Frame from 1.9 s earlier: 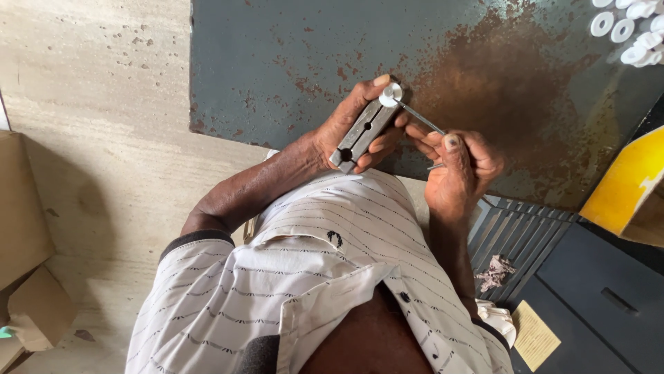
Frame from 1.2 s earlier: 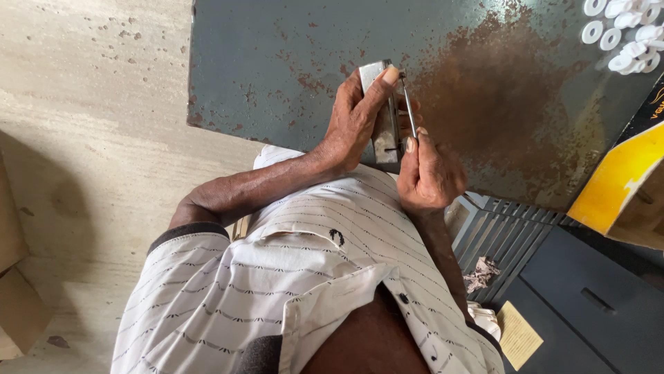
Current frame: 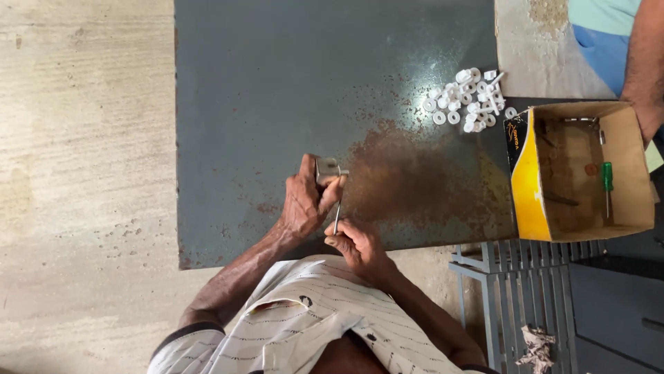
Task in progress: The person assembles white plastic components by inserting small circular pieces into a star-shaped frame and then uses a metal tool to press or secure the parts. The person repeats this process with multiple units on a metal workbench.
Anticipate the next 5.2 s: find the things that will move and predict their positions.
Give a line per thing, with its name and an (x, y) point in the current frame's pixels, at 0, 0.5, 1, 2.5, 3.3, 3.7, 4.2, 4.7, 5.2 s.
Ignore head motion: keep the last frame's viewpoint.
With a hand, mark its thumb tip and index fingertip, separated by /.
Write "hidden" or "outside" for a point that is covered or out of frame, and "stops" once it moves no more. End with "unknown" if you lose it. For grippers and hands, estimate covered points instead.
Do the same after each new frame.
metal block jig with holes: (327, 172) (349, 194) (333, 189) (342, 193) (335, 193) (331, 191) (336, 193) (332, 196) (339, 203)
L-shaped metal key: (338, 211) (343, 230) (373, 176) (380, 173) (345, 207) (340, 206) (358, 206) (383, 191) (382, 193)
threaded metal core pin: (343, 172) (361, 198) (347, 199) (362, 192) (358, 185) (355, 180) (360, 186) (356, 190) (366, 198)
left hand: (341, 177)/(325, 168) (356, 200)/(339, 181) (348, 200)/(336, 180) (355, 189)/(352, 187) (355, 184)/(349, 187) (349, 182)/(343, 191) (353, 182)/(347, 179) (347, 184)/(340, 186) (357, 189)/(351, 195)
right hand: (330, 239)/(333, 236) (334, 246)/(336, 252) (390, 163)/(395, 163) (382, 186)/(379, 190) (365, 221)/(361, 215) (361, 227)/(359, 223) (374, 218)/(374, 219) (395, 202)/(390, 201) (396, 210)/(393, 214)

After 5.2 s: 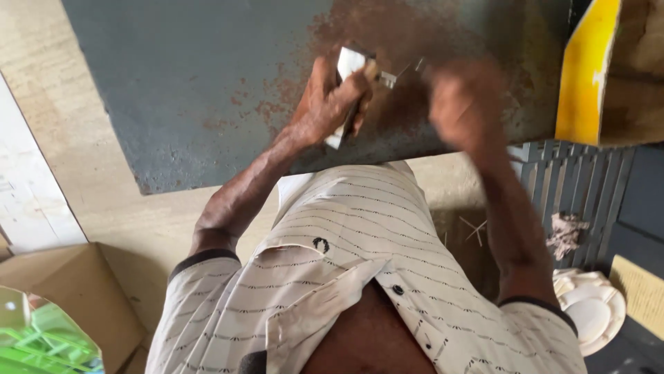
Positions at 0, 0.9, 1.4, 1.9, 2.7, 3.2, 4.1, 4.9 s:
metal block jig with holes: (348, 93) (293, 105) (329, 114) (321, 107) (297, 112) (275, 119) (293, 114) hidden
L-shaped metal key: (410, 69) (367, 112) (341, 84) stops
threaded metal core pin: (387, 79) (344, 60) (337, 51) hidden hidden hidden hidden hidden
left hand: (369, 69)/(364, 77) (305, 67)/(314, 90) (333, 82)/(342, 92) (318, 70)/(320, 68) (278, 82)/(293, 76) (282, 96)/(276, 80) (306, 87)/(293, 59) (250, 32)/(244, 7)
right hand: (431, 91)/(427, 97) (362, 73)/(355, 48) (354, 64)/(348, 36) outside outside (479, 68)/(503, 44) (480, 65)/(512, 45) (471, 88)/(506, 60)

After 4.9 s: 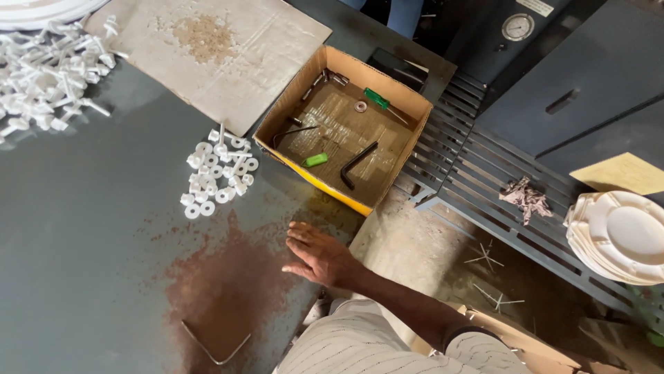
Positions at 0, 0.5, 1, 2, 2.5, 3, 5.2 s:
white plastic toilet seat: hidden hidden hidden hidden (237, 98) hidden outside
left hand: (177, 363)/(167, 352) (167, 355)/(158, 346) (157, 352)/(148, 344) (217, 337)/(200, 351) (214, 340)/(201, 359) (203, 343)/(195, 356) outside
right hand: (286, 273)/(291, 241) (293, 272)/(296, 249) (293, 268)/(297, 247) (299, 260)/(299, 240) (299, 259)/(297, 239) unknown

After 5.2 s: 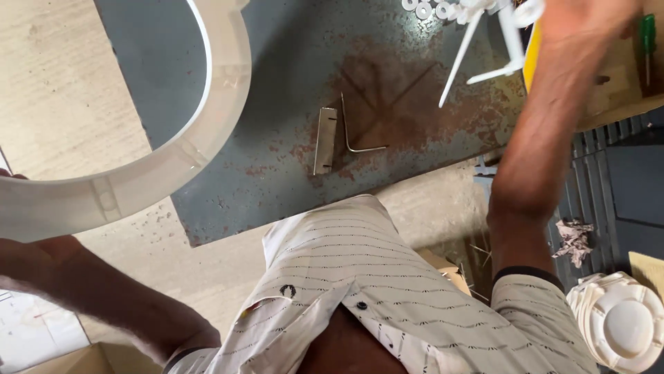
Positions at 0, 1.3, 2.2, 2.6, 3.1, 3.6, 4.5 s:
star-shaped white plastic sprue: hidden hidden (340, 145) (345, 143) (330, 139) (296, 140) (341, 155)
white plastic nut with metal core: hidden hidden hidden hidden hidden (308, 123) (369, 142)
white plastic washer: hidden hidden (392, 126) (392, 146) (388, 150) hidden hidden
white plastic bolt: hidden hidden (373, 162) (373, 184) (366, 164) (357, 141) hidden
white plastic bolt: hidden hidden (276, 110) (298, 90) (297, 81) hidden hidden

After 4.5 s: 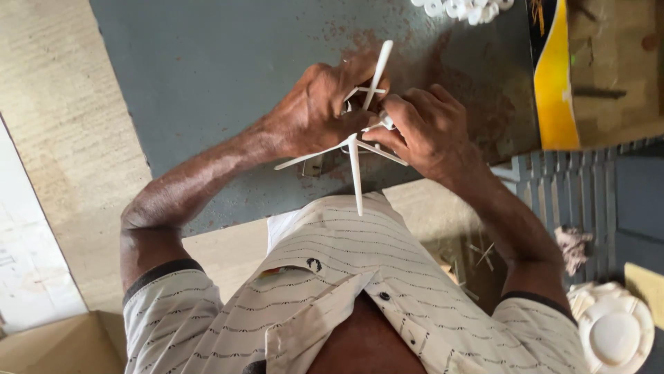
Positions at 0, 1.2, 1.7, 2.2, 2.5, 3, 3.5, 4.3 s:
star-shaped white plastic sprue: (355, 133) (349, 125) (335, 125) (330, 73) (339, 54) (325, 112) (319, 112) (253, 79)
white plastic nut with metal core: (387, 121) (448, 78) stops
white plastic nut with metal core: hidden hidden hidden (296, 67) (319, 82) (362, 110) (338, 97) (300, 77)
white plastic bolt: hidden (425, 83) (460, 32) outside hidden hidden hidden hidden
white plastic bolt: hidden (287, 76) (292, 104) (297, 130) (346, 113) (363, 161) hidden hidden
left hand: (367, 119)/(370, 96) (356, 116)/(372, 77) (349, 123)/(364, 75) (287, 35)/(299, 20) (305, 41)/(345, 23) (358, 82)/(360, 79) (373, 102)/(361, 97) (290, 32)/outside
right hand: (365, 141)/(388, 110) (425, 95)/(427, 55) (396, 135)/(389, 120) outside (348, 90)/(351, 65) (378, 93)/(391, 68) (388, 107)/(397, 84) outside

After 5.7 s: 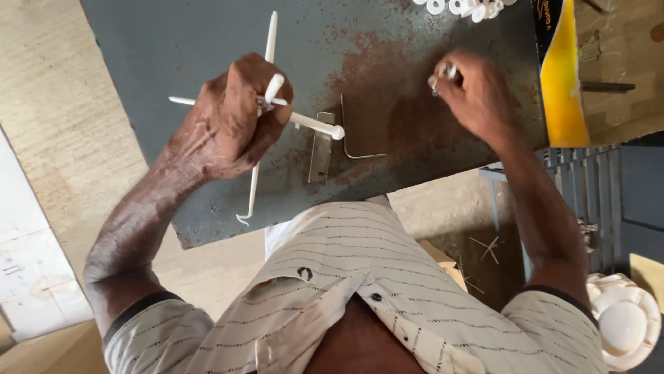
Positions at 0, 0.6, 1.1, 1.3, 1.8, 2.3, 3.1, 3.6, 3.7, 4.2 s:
metal block jig with holes: (322, 148) (322, 148) (322, 148) (322, 148) (322, 148) (322, 148) (322, 148) (322, 148) (322, 148) (239, 157)
star-shaped white plastic sprue: (266, 109) (311, 105) (328, 114) (323, 123) (236, 71) (324, 94) hidden hidden hidden hidden
white plastic nut with metal core: (449, 72) (440, 72) (440, 72) (440, 72) (440, 72) (440, 72) (440, 72) (440, 72) (440, 72) (405, 115)
white plastic bolt: (336, 132) (383, 100) (403, 145) (419, 97) (430, 161) hidden hidden hidden hidden hidden
left hand: (288, 103)/(277, 78) (311, 86)/(275, 19) (321, 109)/(327, 89) (339, 105)/(329, 50) (249, 72)/(248, 63) (322, 97)/(330, 78) (255, 99)/(219, 55) (309, 158)/(277, 126) (303, 157)/(273, 133) (262, 154)/(247, 154)
right hand: (438, 87)/(445, 86) (376, 110)/(372, 103) (421, 102)/(403, 89) (423, 108)/(417, 91) (425, 123)/(420, 138) unknown

